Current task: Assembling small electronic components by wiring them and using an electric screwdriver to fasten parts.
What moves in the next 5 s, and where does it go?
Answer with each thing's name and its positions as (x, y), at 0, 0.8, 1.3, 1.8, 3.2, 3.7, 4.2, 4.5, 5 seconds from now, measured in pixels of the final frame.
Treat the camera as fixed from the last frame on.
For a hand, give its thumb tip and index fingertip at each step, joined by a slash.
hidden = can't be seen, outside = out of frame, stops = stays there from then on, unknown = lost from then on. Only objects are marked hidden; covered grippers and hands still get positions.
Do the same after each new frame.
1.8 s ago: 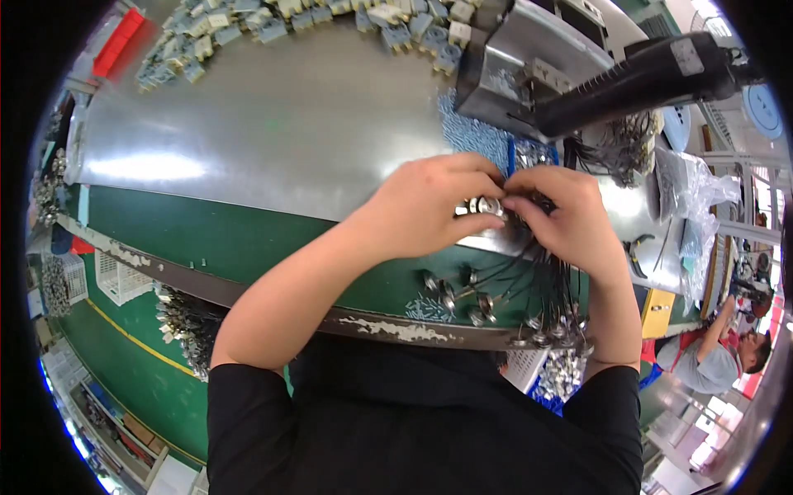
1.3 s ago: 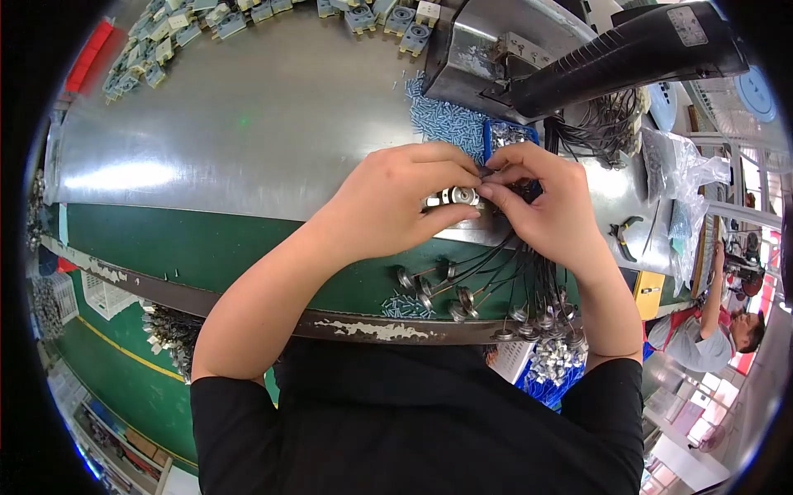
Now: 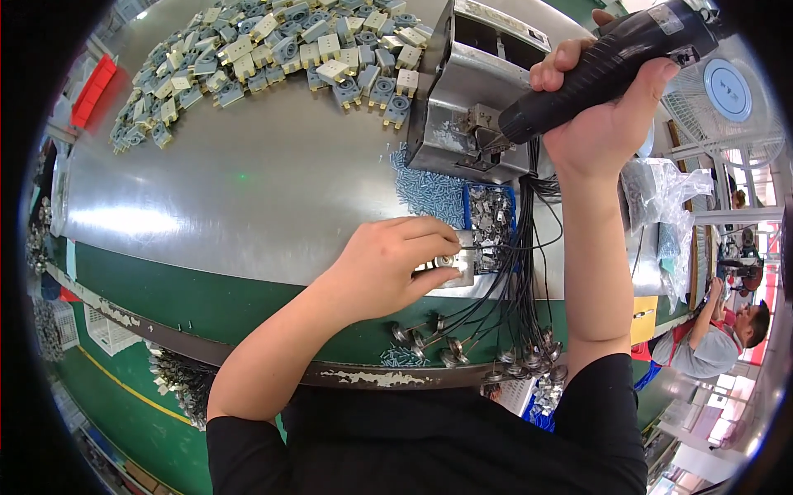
black electric screwdriver: (607, 72) (598, 89) (592, 215) (578, 222) (629, 91) (616, 79) (597, 79) (614, 116) (623, 158)
right hand: (671, 82)/(636, 24) (693, 114)/(591, 26) (704, 289)/(549, 99) (666, 321)/(542, 104) (711, 121)/(622, 30) (690, 96)/(590, 19) (668, 90)/(569, 23) (714, 141)/(579, 27) (730, 203)/(579, 44)

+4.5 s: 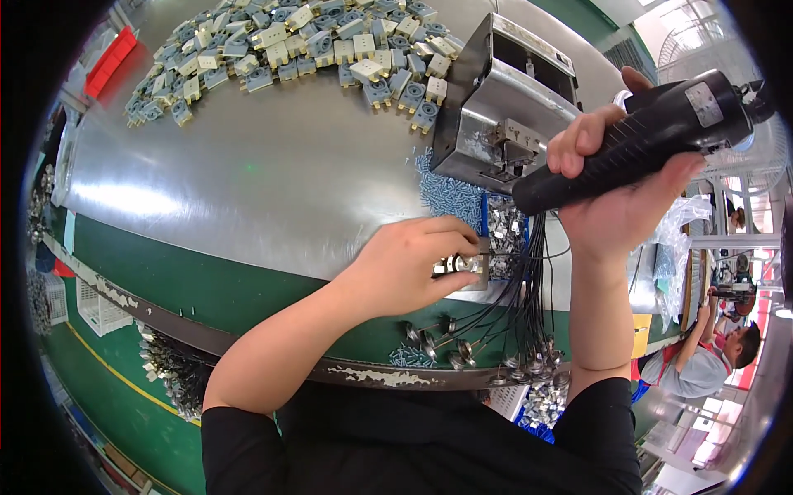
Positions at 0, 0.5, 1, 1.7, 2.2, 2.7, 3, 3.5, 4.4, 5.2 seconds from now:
black electric screwdriver: (632, 144) (638, 183) (649, 118) (625, 102) (622, 139) (571, 213) (564, 217) (573, 226) (551, 271) (591, 164)
thermostat assembly with metal cap and black lead: (461, 264) (463, 263) (462, 266) (460, 266) (462, 266) (467, 263) (465, 264) (467, 265) (467, 261) (468, 283)
left hand: (473, 278)/(471, 256) (472, 282)/(471, 254) (471, 282)/(472, 255) (470, 282)/(470, 257) (474, 282)/(470, 257) (476, 277)/(467, 253) (475, 279)/(466, 254) (475, 278)/(468, 255) (472, 276)/(466, 257) (470, 297)/(474, 275)
right hand: (716, 171)/(609, 61) (726, 222)/(610, 79) (725, 136)/(645, 53) (694, 115)/(610, 45) (706, 161)/(593, 63) (699, 317)/(563, 88) (650, 287)/(545, 97) (697, 292)/(569, 100) (643, 370)/(553, 180) (620, 186)/(619, 127)

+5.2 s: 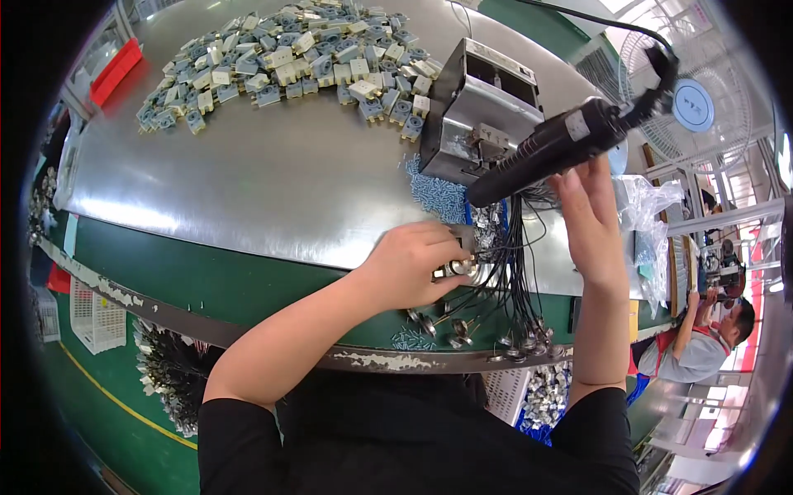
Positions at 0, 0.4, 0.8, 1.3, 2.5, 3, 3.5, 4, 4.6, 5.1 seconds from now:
black electric screwdriver: (549, 148) (559, 127) stops
thermostat assembly with metal cap and black lead: (458, 266) (458, 256) (454, 238) (535, 260) hidden hidden hidden hidden hidden hidden
round metal cap with black lead: hidden hidden hidden hidden (440, 325) (463, 328) (446, 267) (413, 223) (426, 247) (424, 243)
left hand: (461, 280)/(463, 258) (463, 272)/(460, 248) (461, 254)/(449, 226) (462, 305)/(455, 261) (452, 340)/(461, 295) (457, 348)/(480, 304) (460, 304)/(457, 254) (438, 249)/(439, 205) (426, 238)/(432, 259) (432, 212)/(434, 243)
right hand: (573, 160)/(571, 118) (485, 266)/(477, 223) (465, 255)/(465, 223) (540, 243)/(545, 215) (519, 230)/(516, 222) (522, 218)/(532, 215) (496, 265)/(517, 243) (495, 236)/(503, 223) (462, 259)/(456, 248) (464, 253)/(461, 237)

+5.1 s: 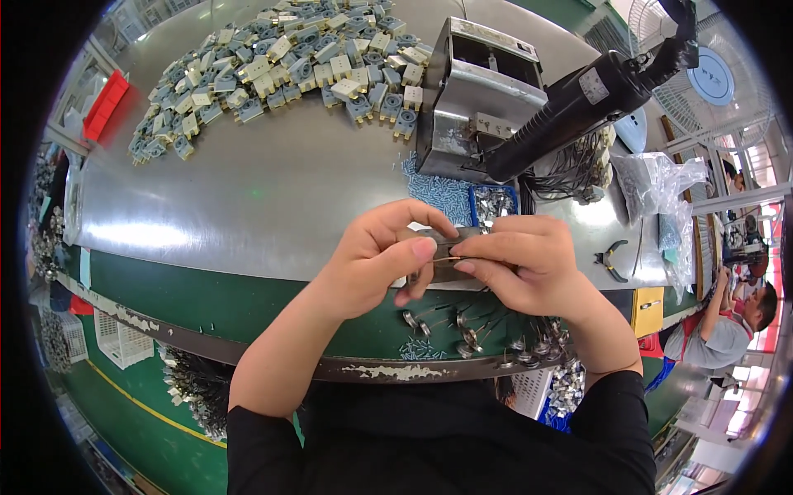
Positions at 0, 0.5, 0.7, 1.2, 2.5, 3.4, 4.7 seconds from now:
round metal cap with black lead: (414, 262) (446, 244) (449, 249) (457, 272) (438, 255) (439, 251) (436, 234)
left hand: (418, 229)/(427, 259) (441, 239)/(467, 215) (442, 249)/(470, 217) (450, 285)/(467, 258) (414, 248)/(446, 238) (429, 246)/(443, 237) (431, 232)/(447, 258)
right hand: (462, 266)/(457, 251) (477, 244)/(473, 234) (482, 251)/(477, 239) (480, 263)/(489, 254) (469, 255)/(443, 231) (475, 255)/(440, 233) (478, 254)/(448, 219)

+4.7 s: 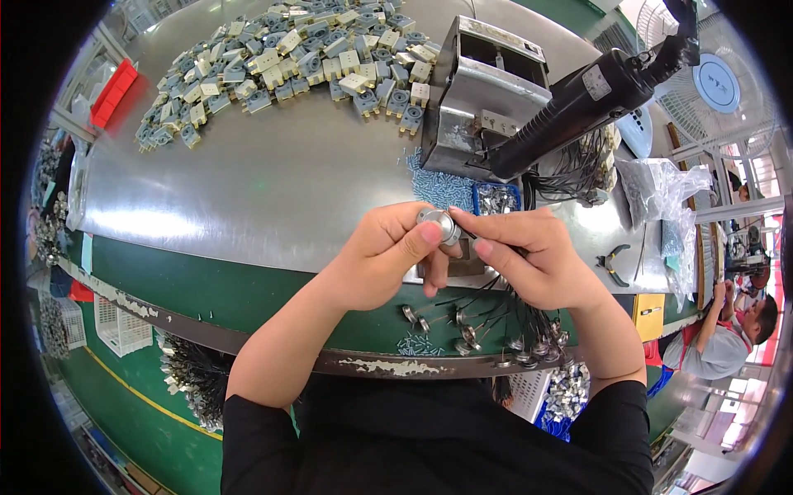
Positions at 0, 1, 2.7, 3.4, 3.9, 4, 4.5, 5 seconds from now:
round metal cap with black lead: (437, 226) (486, 267) (625, 250) (606, 258) (634, 273) (608, 252) (642, 255) (615, 267)
left hand: (433, 224)/(448, 252) outside unknown
right hand: (479, 248)/(450, 212) (498, 226)/(497, 214) (524, 209)/(515, 199) (518, 215)/(511, 206) (528, 216)/(523, 207) (523, 216)/(517, 206) (534, 209)/(526, 199) (528, 220)/(523, 208)

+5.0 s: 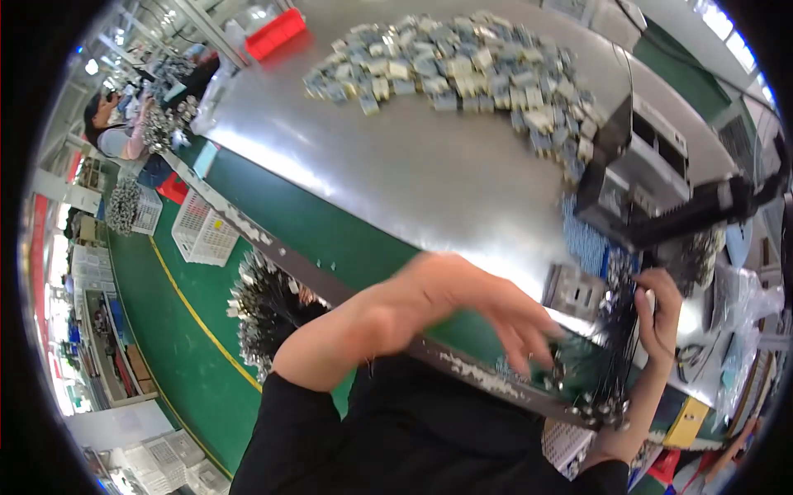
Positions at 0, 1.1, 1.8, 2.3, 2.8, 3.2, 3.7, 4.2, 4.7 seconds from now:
round metal cap with black lead: (689, 355) (645, 317) (715, 334) (719, 346) (692, 358) (687, 361) (627, 309) (629, 304) (608, 279)
grey and cream switch block: hidden (505, 237) (574, 289) (578, 301) stops
left hand: (353, 323)/(539, 320) (498, 243)/(513, 203) (572, 289)/(596, 279) (562, 308)/(577, 293) (565, 263)/(574, 255) (564, 264)/(568, 252) (548, 264)/(565, 254) (569, 302)/(579, 290) (571, 314)/(585, 288)
right hand: (638, 292)/(637, 280) (626, 289)/(635, 283) (654, 300)/(655, 289) (658, 312)/(658, 298) (650, 325)/(649, 309) (652, 332)/(651, 320) (642, 344)/(634, 334) (644, 315)/(630, 315) (621, 305)/(615, 298)

